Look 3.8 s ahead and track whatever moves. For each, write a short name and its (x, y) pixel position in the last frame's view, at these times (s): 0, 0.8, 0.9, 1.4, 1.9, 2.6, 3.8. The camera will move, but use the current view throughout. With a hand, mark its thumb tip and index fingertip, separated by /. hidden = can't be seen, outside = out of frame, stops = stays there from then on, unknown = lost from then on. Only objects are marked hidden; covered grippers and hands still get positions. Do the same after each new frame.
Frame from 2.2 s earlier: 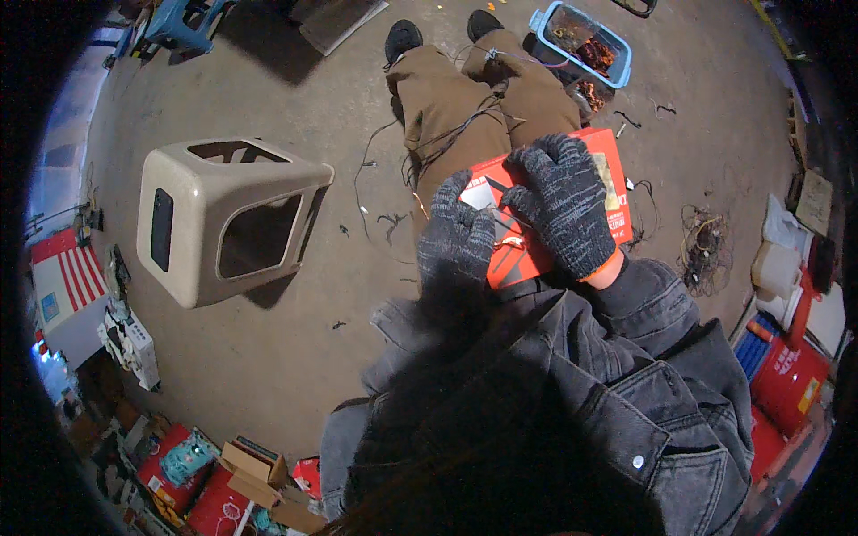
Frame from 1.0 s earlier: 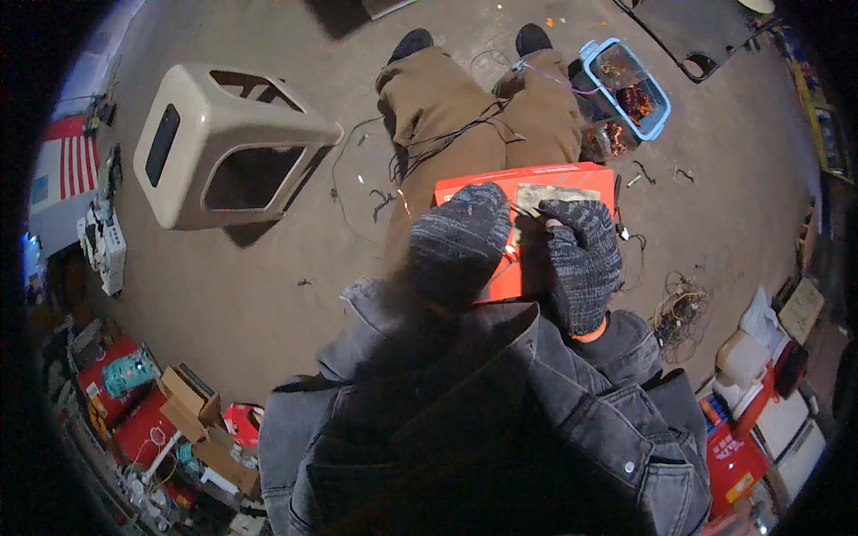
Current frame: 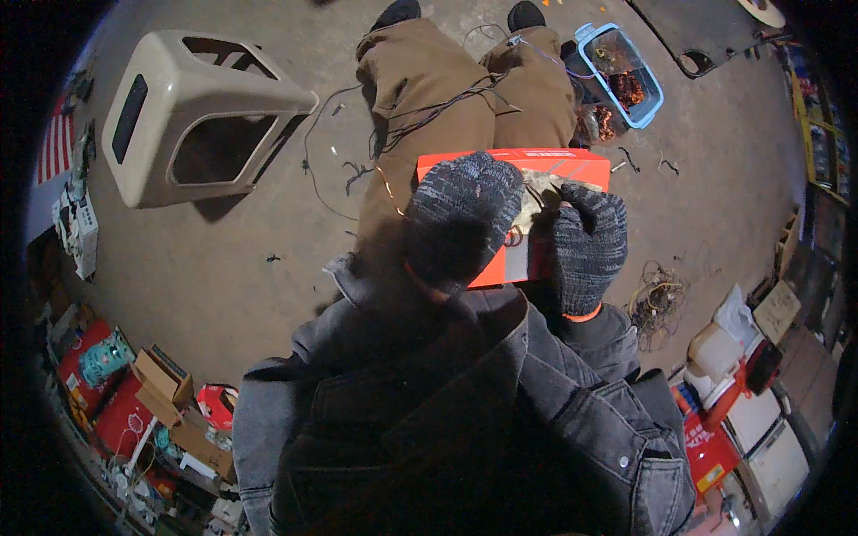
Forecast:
left hand: (503, 207)/(507, 185) (506, 200)/(509, 181) (508, 201)/(510, 179) (514, 203)/(511, 177) (513, 202)/(512, 180) (517, 205)/(517, 183) (524, 193)/(518, 180)
right hand: (562, 211)/(564, 194) (545, 215)/(550, 193) (546, 215)/(550, 193) (544, 212)/(548, 190) (534, 216)/(539, 187) (535, 220)/(542, 193) (549, 218)/(551, 193)

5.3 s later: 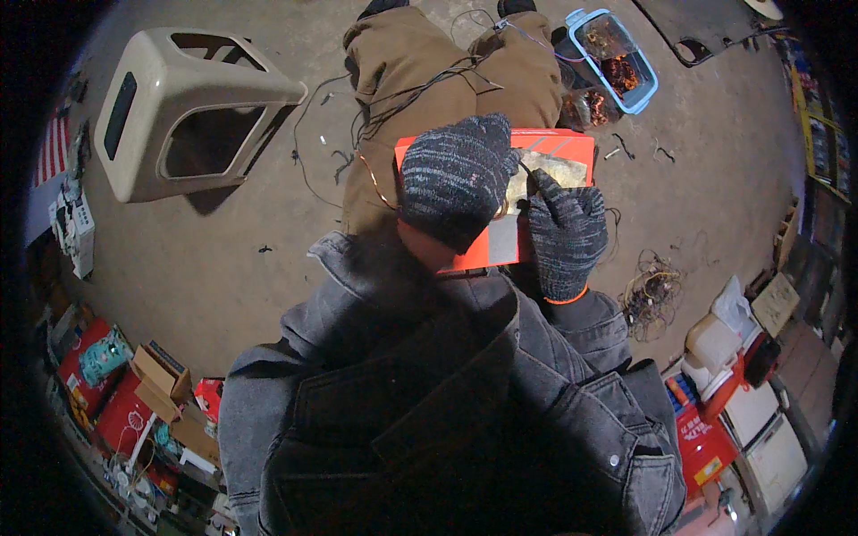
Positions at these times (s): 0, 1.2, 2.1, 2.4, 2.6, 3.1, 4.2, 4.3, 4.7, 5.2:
left hand: (504, 177)/(503, 159) (502, 169)/(499, 152) (503, 165)/(500, 153) (504, 163)/(504, 147) (506, 174)/(507, 148) (520, 158)/(507, 139) (513, 161)/(506, 141) (512, 162)/(507, 142) (521, 156)/(514, 127) (523, 162)/(518, 148)

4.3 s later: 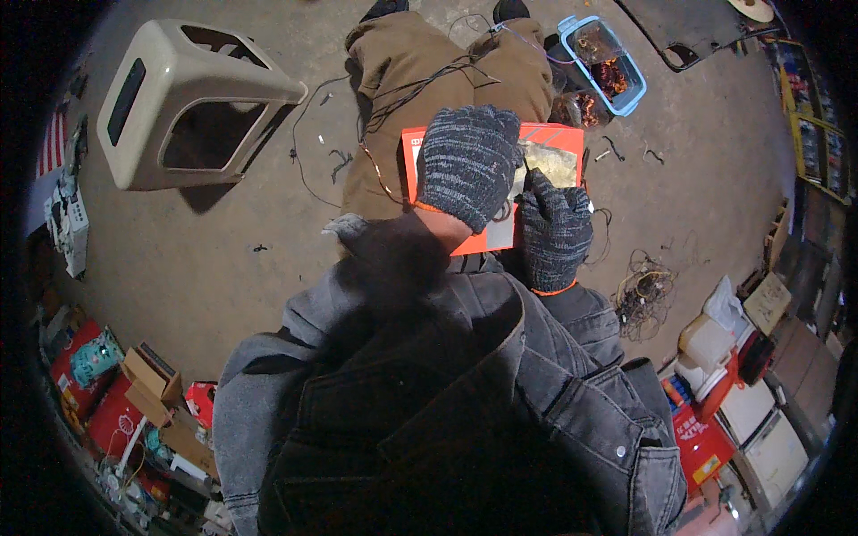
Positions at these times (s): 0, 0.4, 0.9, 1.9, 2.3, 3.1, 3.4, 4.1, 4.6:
right hand: (527, 200)/(533, 174) (530, 199)/(537, 171) (535, 198)/(537, 166) (532, 195)/(533, 169) (544, 195)/(537, 163) stops

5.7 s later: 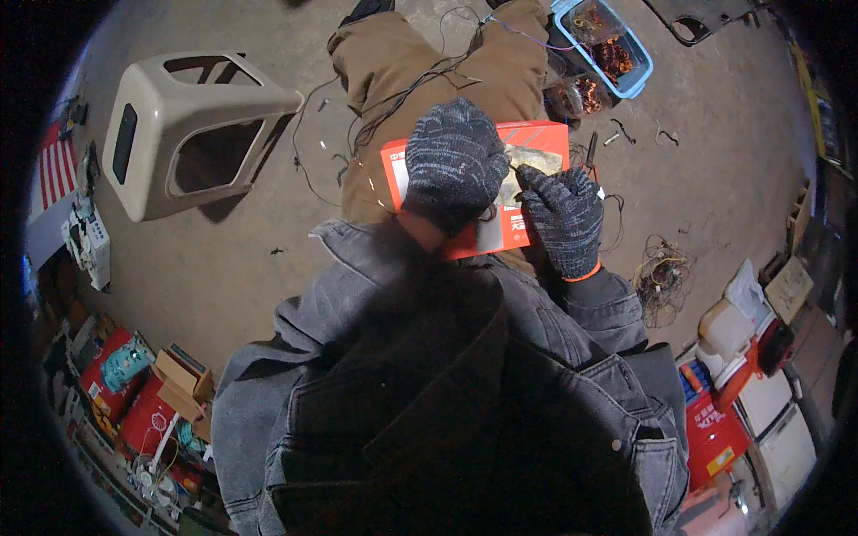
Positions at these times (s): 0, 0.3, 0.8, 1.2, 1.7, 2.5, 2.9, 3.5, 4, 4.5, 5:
right hand: (529, 195)/(524, 173) (529, 201)/(521, 170) (529, 199)/(524, 174) (529, 202)/(524, 177) (531, 199)/(529, 176) (532, 207)/(531, 180) (534, 215)/(535, 184) (532, 203)/(531, 179) (532, 202)/(529, 177) (532, 205)/(530, 181) (535, 208)/(535, 183)

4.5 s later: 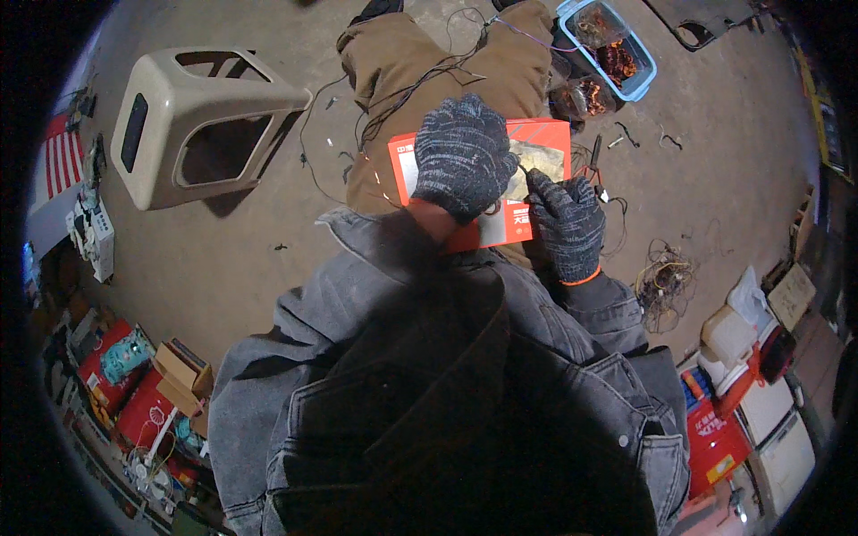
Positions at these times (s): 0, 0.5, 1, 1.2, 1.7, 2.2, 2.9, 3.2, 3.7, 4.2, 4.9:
black cable with exposed copper: (523, 169) (530, 173) (530, 175) (531, 176) (531, 176) (534, 178) (534, 182) (532, 179) (517, 167) stops
left hand: (506, 154)/(487, 135) (512, 160)/(493, 140) (520, 164)/(500, 131) (519, 163)/(500, 132) (518, 165)/(499, 132) (528, 167)/(500, 133) (526, 168)/(503, 132) (524, 165)/(502, 133) (507, 156)/(490, 133) stops
right hand: (535, 201)/(533, 177) (538, 205)/(539, 180) (539, 207)/(538, 181) (538, 206)/(539, 181) (540, 209)/(542, 186) (544, 209)/(546, 182) (539, 214)/(546, 190) (540, 214)/(543, 192) (532, 200)/(531, 177) (529, 191)/(529, 169) (527, 196)/(527, 167)

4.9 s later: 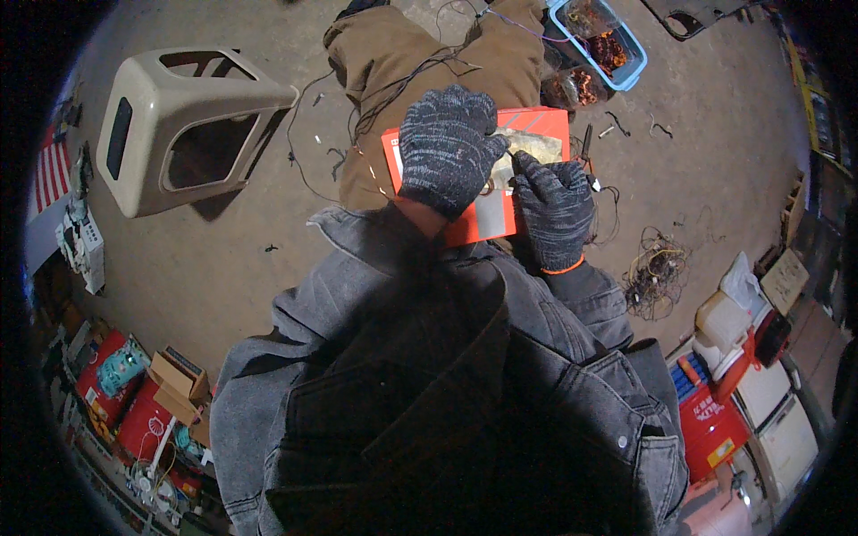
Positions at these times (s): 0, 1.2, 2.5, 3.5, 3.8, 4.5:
black cable with exposed copper: (509, 154) (514, 160) (513, 172) (515, 164) stops
right hand: (522, 187)/(522, 158) (525, 189)/(524, 164) (520, 213)/(519, 190) (530, 188)/(529, 168) (530, 190)/(528, 169) (523, 191)/(525, 168)

